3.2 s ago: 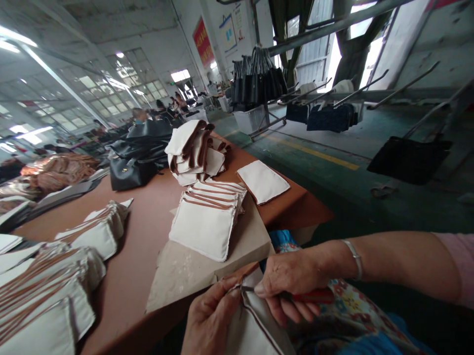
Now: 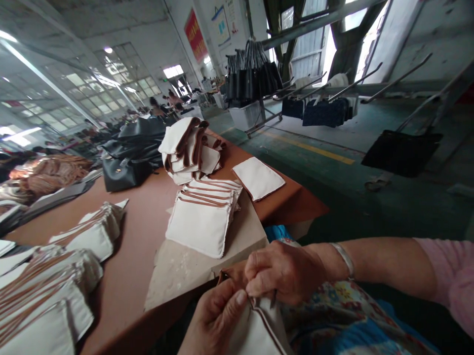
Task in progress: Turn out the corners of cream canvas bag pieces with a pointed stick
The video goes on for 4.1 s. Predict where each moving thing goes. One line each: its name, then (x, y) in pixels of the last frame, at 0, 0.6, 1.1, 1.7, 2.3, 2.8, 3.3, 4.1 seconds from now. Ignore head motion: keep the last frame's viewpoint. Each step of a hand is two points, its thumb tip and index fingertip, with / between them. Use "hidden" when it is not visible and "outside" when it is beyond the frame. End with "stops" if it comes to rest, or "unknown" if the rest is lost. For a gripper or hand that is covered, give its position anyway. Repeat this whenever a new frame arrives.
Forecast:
red-handled pointed tool: hidden (252, 263) (257, 259) (250, 249) (242, 249) (243, 236) (240, 243) (236, 254)
cream canvas pouch with brown trim: (258, 327) (261, 322) (252, 321) (257, 312) (248, 285) (235, 293) (219, 329) (227, 319)
right hand: (262, 303)/(258, 301) (249, 298)/(252, 293) (250, 290)/(255, 288) (243, 275)/(251, 276) (236, 267)/(237, 262) (233, 280)/(225, 273) outside/(204, 307) (226, 294)/(220, 278)

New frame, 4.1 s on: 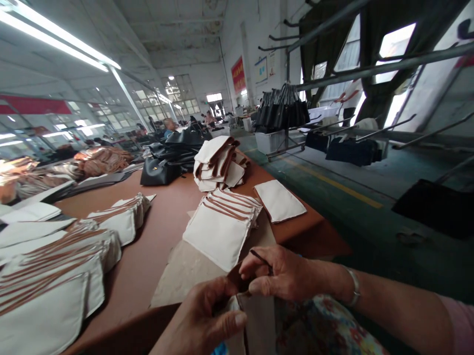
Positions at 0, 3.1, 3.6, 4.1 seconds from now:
red-handled pointed tool: (265, 262) (247, 248) (185, 290) (245, 184)
cream canvas pouch with brown trim: (254, 321) (236, 308) (220, 203) (212, 151)
right hand: (254, 297)/(247, 282) (236, 275)/(239, 262) (184, 297)/(192, 287) (233, 177)/(234, 180)

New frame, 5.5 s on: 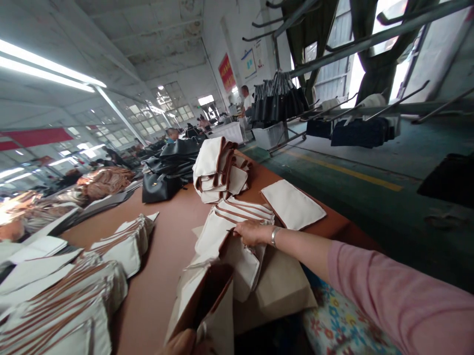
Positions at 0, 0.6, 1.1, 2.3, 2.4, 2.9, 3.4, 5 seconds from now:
red-handled pointed tool: (236, 233) (219, 238) outside (286, 341) (288, 341) (294, 331) (295, 339) (306, 352)
cream canvas pouch with brown trim: (231, 254) (225, 270) (228, 266) stops
right hand: (240, 243)/(237, 238) (222, 261)/(211, 250) outside outside outside outside outside outside

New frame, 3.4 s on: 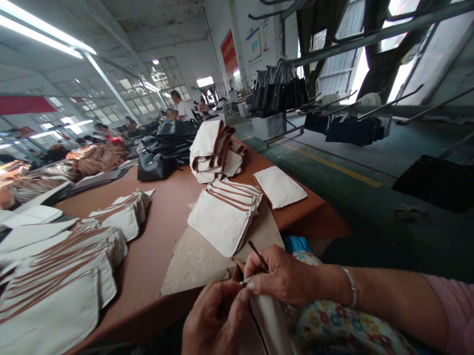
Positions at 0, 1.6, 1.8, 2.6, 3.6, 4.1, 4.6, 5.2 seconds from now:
red-handled pointed tool: (264, 262) (269, 266) (269, 271) (266, 267) (251, 257) (242, 268) (257, 248) (261, 255)
cream canvas pouch with brown trim: (263, 323) (258, 321) (261, 324) (267, 320) (279, 320) (248, 330) (244, 313) (257, 319)
right hand: (250, 290)/(249, 288) (253, 287)/(250, 292) (254, 290)/(255, 294) (249, 294)/(259, 296) (249, 308)/(250, 290) (237, 309)/(229, 281) (243, 282)/(244, 275) (253, 289)/(248, 286)

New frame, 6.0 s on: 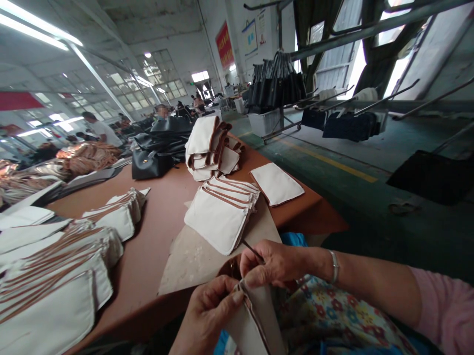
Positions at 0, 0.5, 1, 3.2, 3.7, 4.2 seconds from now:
red-handled pointed tool: (261, 260) (257, 259) (257, 258) (227, 240) (195, 222) (229, 176)
cream canvas pouch with brown trim: (254, 319) (256, 319) (256, 321) (227, 271) (221, 251) (196, 141)
right hand: (247, 287)/(248, 282) (241, 283)/(250, 284) (250, 287)/(247, 285) (230, 284)/(220, 255) (197, 243)/(199, 236) (217, 176)/(219, 179)

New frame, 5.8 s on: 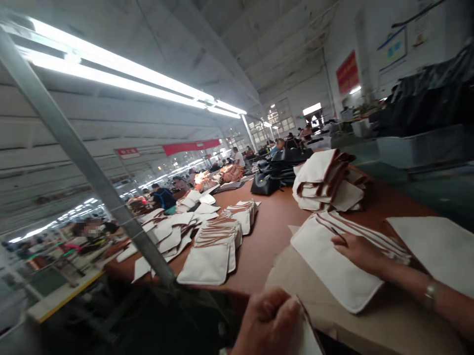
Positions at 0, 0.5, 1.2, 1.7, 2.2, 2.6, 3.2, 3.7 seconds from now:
red-handled pointed tool: (342, 240) (369, 280) outside hidden hidden outside outside outside
cream canvas pouch with brown trim: (300, 335) outside hidden hidden hidden hidden hidden outside
left hand: (298, 296)/(299, 321) outside unknown

